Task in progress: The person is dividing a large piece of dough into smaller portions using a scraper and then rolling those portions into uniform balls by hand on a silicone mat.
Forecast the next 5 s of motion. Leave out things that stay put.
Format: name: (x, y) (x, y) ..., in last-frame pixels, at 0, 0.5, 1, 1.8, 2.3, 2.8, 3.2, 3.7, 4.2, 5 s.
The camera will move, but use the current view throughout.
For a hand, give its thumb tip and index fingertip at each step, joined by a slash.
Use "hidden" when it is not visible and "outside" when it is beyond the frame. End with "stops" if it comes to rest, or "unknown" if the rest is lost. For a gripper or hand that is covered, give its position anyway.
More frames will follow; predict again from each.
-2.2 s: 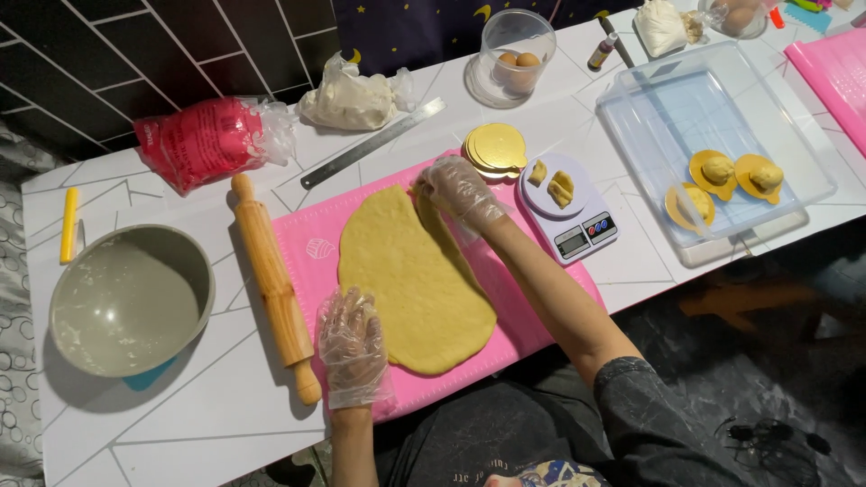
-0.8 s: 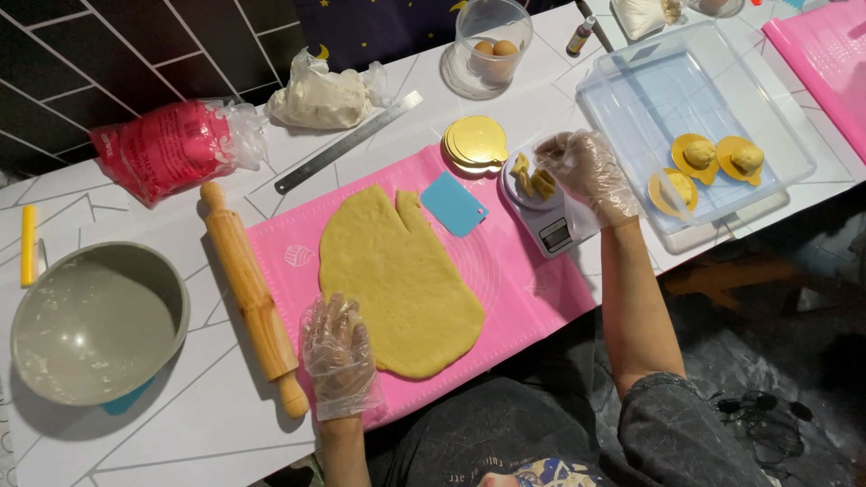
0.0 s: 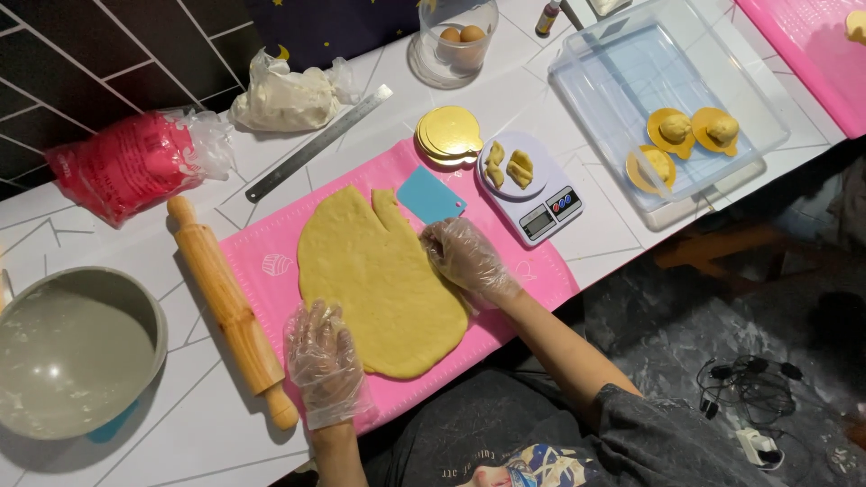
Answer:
blue plastic dough scraper: (430, 198) (430, 198) (430, 198) (382, 179) (372, 184) (373, 186) (380, 190) (399, 190) (419, 189) (427, 195)
right hand: (430, 241)/(425, 243) (433, 239)/(429, 250) (426, 216)/(428, 201) (385, 180)/(394, 187) (385, 190)/(389, 180) (383, 189)/(396, 187) (394, 190)/(407, 190) (413, 187)/(424, 191) (424, 206)/(426, 153) (397, 192)/(405, 193)

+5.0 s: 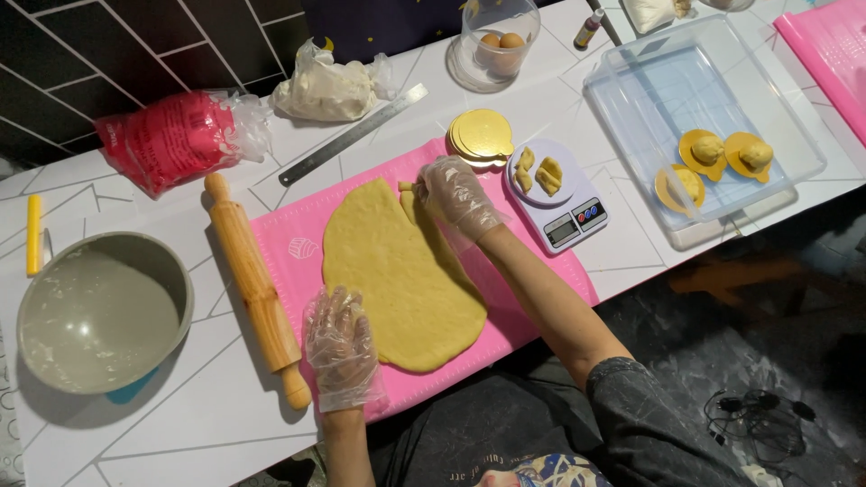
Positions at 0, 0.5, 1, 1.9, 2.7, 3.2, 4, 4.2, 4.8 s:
blue plastic dough scraper: (455, 194) (460, 198) (460, 198) (460, 198) (460, 198) (450, 189) (411, 188) (408, 188) (412, 196)
small yellow dough piece: (407, 187) (462, 161) (544, 158) (544, 167) stops
right hand: (425, 189)/(433, 190) (471, 169)/(470, 165) (559, 154)/(558, 155) (451, 237)/(447, 238) (455, 229)/(452, 225) (449, 213)/(469, 174) (425, 196)/(422, 187) (425, 196)/(424, 187) (437, 195)/(423, 180)

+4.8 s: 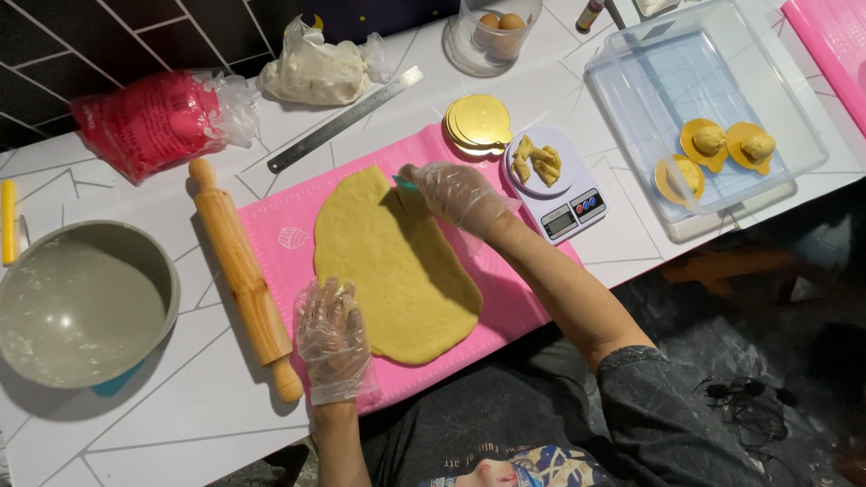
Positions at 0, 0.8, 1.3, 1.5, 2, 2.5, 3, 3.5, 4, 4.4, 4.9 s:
blue plastic dough scraper: (406, 184) (396, 173) (432, 180) (421, 171) (430, 179) (444, 178) (451, 181) (458, 184) stops
small yellow dough strip: hidden hidden (408, 184) (411, 186) (409, 183) (409, 183) (408, 182) (467, 149) (568, 135) (556, 141) (550, 155)
right hand: (432, 184)/(418, 168) (407, 176)/(386, 153) (449, 183)/(426, 160) (432, 180)/(419, 158) (441, 183)/(431, 161) (452, 177)/(455, 147) (419, 172)/(427, 183) (470, 153)/(468, 154) (576, 143)/(575, 134) (566, 146)/(564, 139) (566, 142)/(563, 134)

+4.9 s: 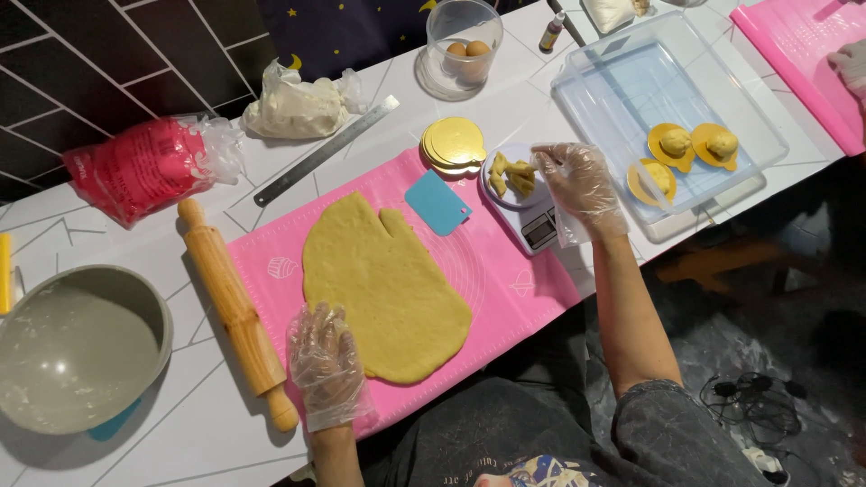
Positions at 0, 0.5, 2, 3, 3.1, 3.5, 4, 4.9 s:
right hand: (534, 155)/(531, 147) (535, 165)/(530, 154) (537, 157)/(534, 155) (447, 263)/(442, 258) (447, 262)/(443, 257) (448, 261)/(444, 261) (448, 261)/(444, 260) (540, 183)/(536, 174)

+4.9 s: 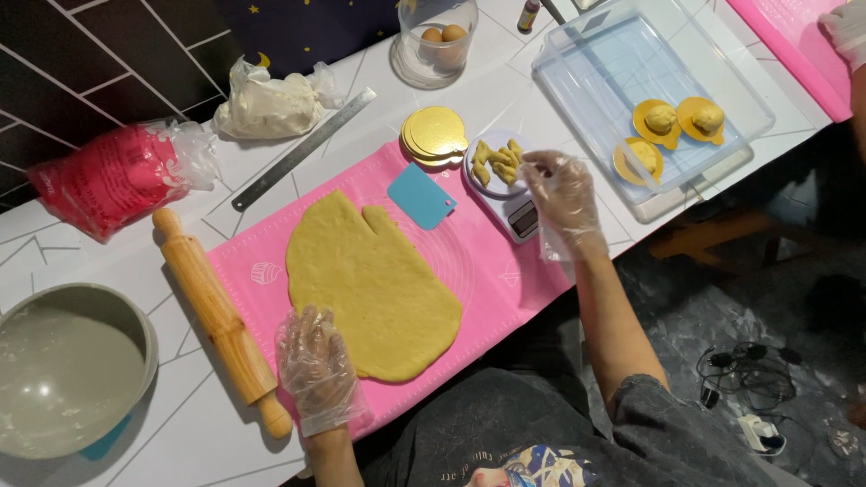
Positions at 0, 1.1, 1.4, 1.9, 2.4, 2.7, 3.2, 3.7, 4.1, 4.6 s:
blue plastic dough scraper: (421, 196) (421, 196) (421, 196) (414, 195) (437, 211) (448, 232) (448, 232) (446, 229) (447, 229) (438, 235)
small yellow dough strip: (516, 149) (521, 143) (449, 213) (430, 240) (430, 240) (430, 240) (431, 239) (431, 238) (430, 239) (418, 244)
left hand: (326, 330)/(325, 314) (326, 332)/(326, 314) (326, 331)/(326, 313) (333, 335)/(326, 314) (337, 335)/(329, 314) (369, 324)/(355, 304) (436, 240)/(420, 226) (426, 245)/(414, 241) (430, 248)/(422, 253) (423, 232)/(413, 243)
right hand: (523, 170)/(518, 161) (531, 152)/(528, 158) (466, 210)/(461, 212) (422, 206)/(429, 180) (434, 217)/(437, 214) (448, 236)/(451, 233) (446, 239)/(447, 231) (445, 238)/(446, 231) (446, 235)/(448, 227) (441, 243)/(442, 232)

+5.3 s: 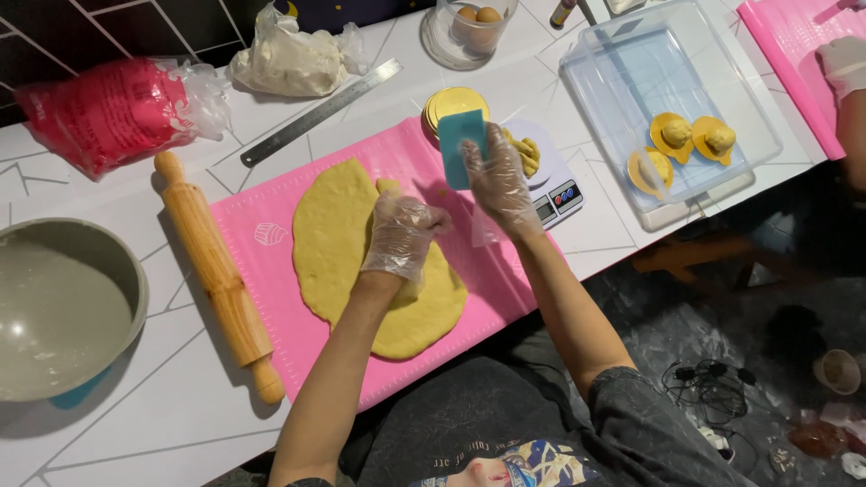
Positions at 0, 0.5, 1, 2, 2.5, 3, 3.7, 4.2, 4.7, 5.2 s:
blue plastic dough scraper: (463, 147) (465, 242) (492, 252) stops
small yellow dough strip: (440, 222) (442, 221) (445, 222) (548, 143) (550, 150) (550, 150) (550, 150) (550, 150) hidden hidden
left hand: (443, 222)/(441, 221) (405, 207)/(404, 202) (403, 210)/(399, 206) (397, 193)/(394, 198) (391, 188)/(389, 191) (392, 192)/(388, 194) stops
right hand: (451, 146)/(454, 131) (462, 250)/(465, 223) (442, 231)/(439, 219) (553, 143)/(549, 140) (498, 187)/(490, 181) (413, 274)/(413, 275) (421, 278)/(430, 272) (426, 260)/(422, 260) (512, 159)/(523, 131) (495, 151)/(495, 154)

